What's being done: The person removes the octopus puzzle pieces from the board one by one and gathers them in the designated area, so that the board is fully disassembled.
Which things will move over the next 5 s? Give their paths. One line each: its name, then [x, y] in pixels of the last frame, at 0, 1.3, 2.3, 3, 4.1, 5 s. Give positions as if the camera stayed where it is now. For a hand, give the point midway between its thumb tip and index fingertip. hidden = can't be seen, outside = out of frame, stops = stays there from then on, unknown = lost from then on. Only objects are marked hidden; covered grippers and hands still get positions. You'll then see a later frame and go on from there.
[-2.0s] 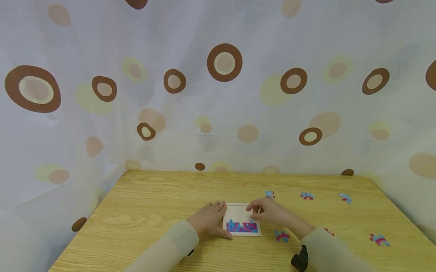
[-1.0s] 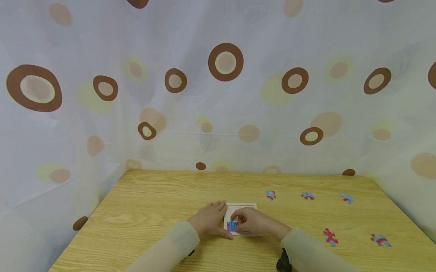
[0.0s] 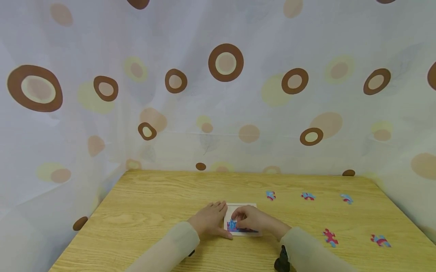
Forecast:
mostly blue corner puzzle piece: [232, 225] [244, 224] hidden hidden hidden hidden
right hand: [238, 219] [250, 217] outside [293, 259] [247, 219] [248, 220]

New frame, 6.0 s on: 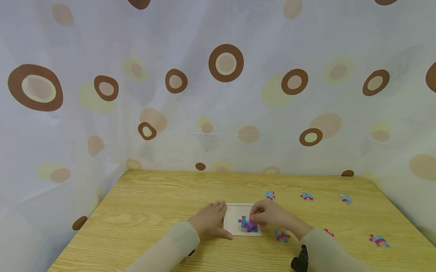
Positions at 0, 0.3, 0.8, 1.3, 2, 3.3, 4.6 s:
purple and blue edge puzzle piece: [246, 223] [259, 227] [300, 251] hidden hidden hidden hidden
right hand: [254, 216] [268, 219] [306, 239] [345, 269] [349, 270] [257, 220] unknown

